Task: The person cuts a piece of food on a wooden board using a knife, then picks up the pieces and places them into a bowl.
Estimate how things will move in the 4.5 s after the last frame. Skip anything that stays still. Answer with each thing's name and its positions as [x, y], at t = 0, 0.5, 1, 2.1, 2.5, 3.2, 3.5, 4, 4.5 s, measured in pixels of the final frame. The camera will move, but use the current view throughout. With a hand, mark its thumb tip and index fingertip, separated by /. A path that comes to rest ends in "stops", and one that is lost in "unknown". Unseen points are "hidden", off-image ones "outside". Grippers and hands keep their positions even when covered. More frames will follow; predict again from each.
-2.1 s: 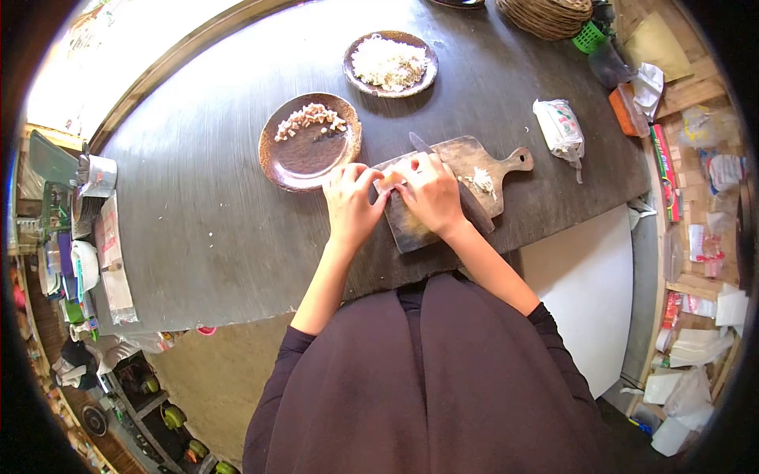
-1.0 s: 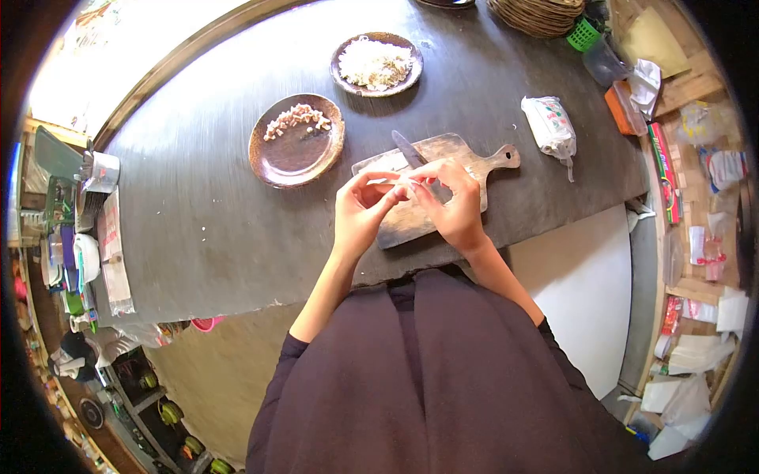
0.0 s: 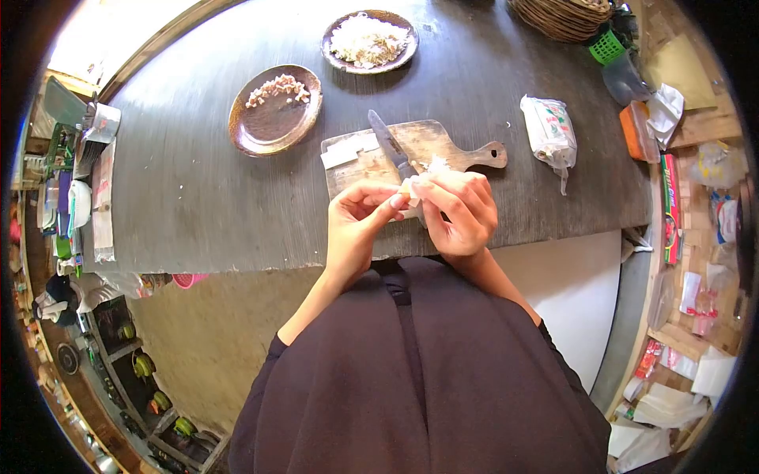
kitchen knife with dark handle: [403, 166] [403, 166] [403, 166] [403, 166] [403, 166] [403, 166] [403, 166] [403, 166] [433, 171]
small stack of white food slices: [410, 192] [419, 208] [416, 220] [415, 218] [412, 220] [405, 224] [400, 220] [395, 203] [394, 195]
left hand: [395, 199]/[396, 190] [401, 216]/[406, 207] [399, 228]/[402, 215] [395, 224]/[400, 216] [407, 226]/[407, 211] [403, 233]/[401, 218] [397, 226]/[394, 217] [392, 204]/[386, 200] [390, 193]/[383, 193]
right hand: [424, 191]/[421, 183] [422, 215]/[423, 205] [420, 229]/[417, 220] [408, 234]/[408, 216] [411, 228]/[414, 215] [411, 229]/[415, 220] [406, 228]/[410, 219] [411, 205]/[420, 180] [441, 201]/[447, 173]

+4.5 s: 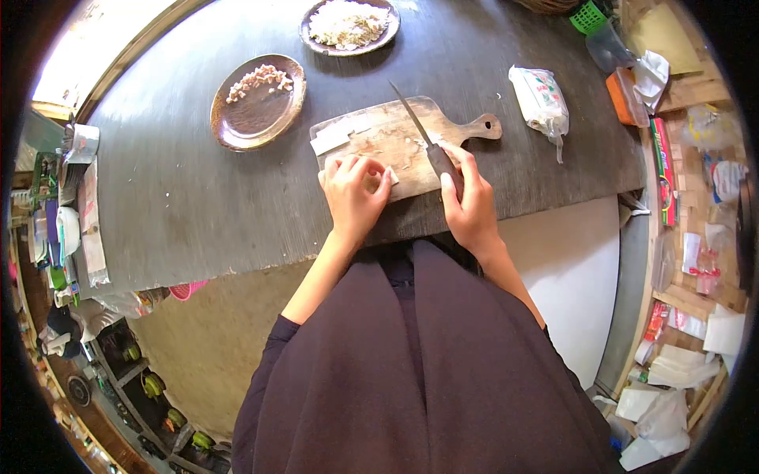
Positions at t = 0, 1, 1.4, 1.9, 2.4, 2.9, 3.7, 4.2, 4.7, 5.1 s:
kitchen knife with dark handle: [432, 145] [434, 208] [442, 208] [470, 206] [465, 215] [461, 218] [459, 214] [461, 213] [462, 213] [456, 210]
small stack of white food slices: [391, 175] [391, 175] [392, 174] [413, 178] stops
left hand: [387, 173]/[380, 174] [389, 184]/[385, 171] [390, 184]/[387, 173] [415, 182]/[413, 175] [408, 177]/[406, 174] [413, 187]/[409, 175] [413, 184]/[407, 170] [415, 185]/[410, 171] [411, 186]/[412, 178] [410, 187]/[409, 179]
right hand: [442, 176]/[446, 146] [446, 243]/[449, 211] [454, 243]/[456, 211] [481, 236]/[482, 206] [472, 245]/[475, 215] [468, 245]/[471, 215] [467, 242]/[469, 209] [469, 244]/[472, 212] [470, 244]/[472, 211] [463, 238]/[466, 206]

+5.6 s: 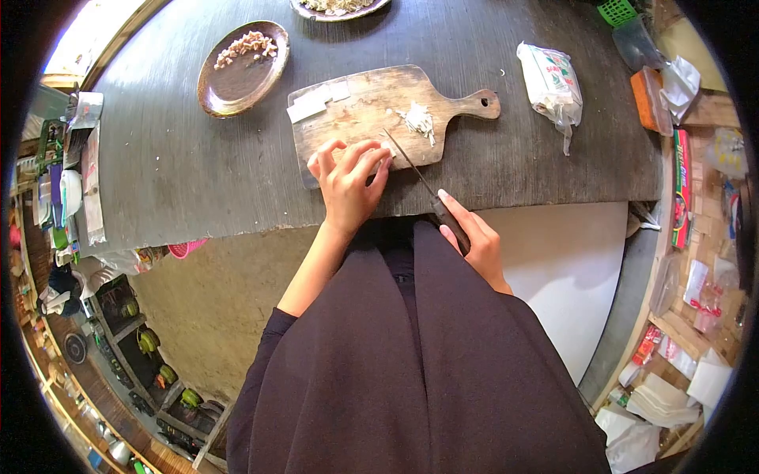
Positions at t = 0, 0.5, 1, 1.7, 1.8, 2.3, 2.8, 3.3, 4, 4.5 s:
kitchen knife with dark handle: [429, 190] [435, 182] [418, 187] [418, 194] [419, 194] [415, 196] [409, 183] [423, 187] [416, 197] [415, 194]
right hand: [440, 225]/[444, 190] [447, 225]/[451, 187] [428, 232]/[426, 193] [424, 233]/[421, 198] [425, 234]/[420, 198] [422, 237]/[418, 202] [417, 224]/[410, 190] [430, 229]/[425, 195] [422, 239]/[417, 204] [421, 234]/[416, 202]

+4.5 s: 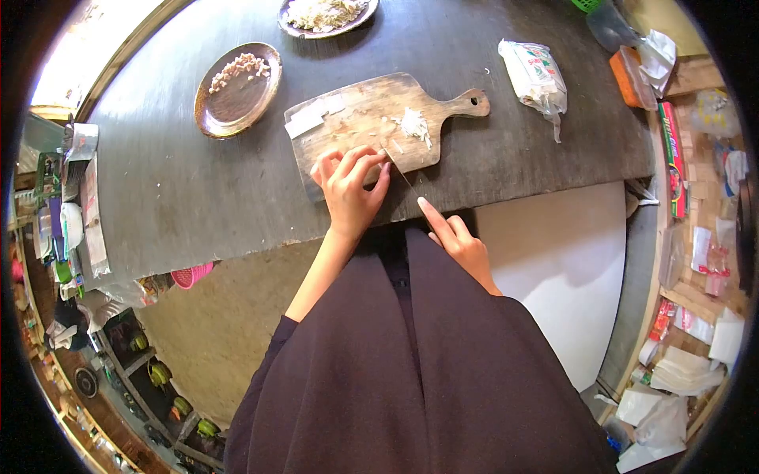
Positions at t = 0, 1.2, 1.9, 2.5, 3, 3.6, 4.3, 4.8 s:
right hand: [427, 235]/[420, 202] [432, 240]/[423, 204] [430, 237]/[421, 204] [438, 229]/[431, 194] [433, 236]/[425, 202] [432, 237]/[420, 205] [439, 224]/[429, 192] [433, 232]/[424, 200]

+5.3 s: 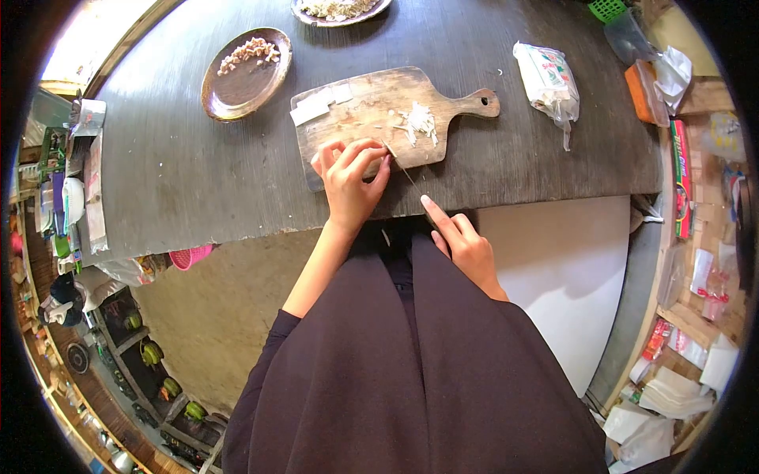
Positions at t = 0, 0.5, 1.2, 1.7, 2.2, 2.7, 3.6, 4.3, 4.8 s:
kitchen knife with dark handle: [421, 194] [414, 188] [422, 190] [428, 183] [420, 191] [414, 191] [418, 193] [417, 194] [409, 184]
right hand: [431, 234]/[424, 199] [427, 226]/[418, 194] [435, 229]/[426, 197] [441, 223]/[435, 187] [432, 230]/[425, 196] [425, 230]/[417, 198] [429, 231]/[422, 198] [428, 233]/[420, 201] [421, 225]/[412, 192]

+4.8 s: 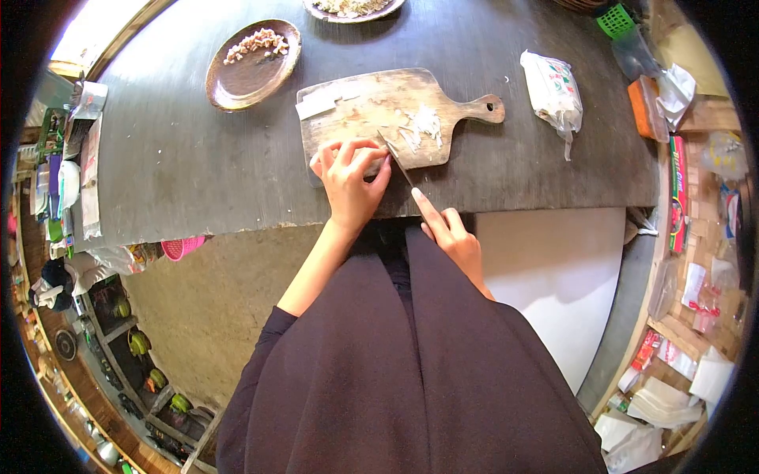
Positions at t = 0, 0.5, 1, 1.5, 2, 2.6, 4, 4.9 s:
right hand: [421, 226]/[415, 192] [432, 229]/[429, 195] [427, 237]/[423, 202] [422, 228]/[417, 193] [434, 225]/[430, 190] [426, 236]/[421, 201] [429, 236]/[423, 201] [433, 231]/[428, 196]

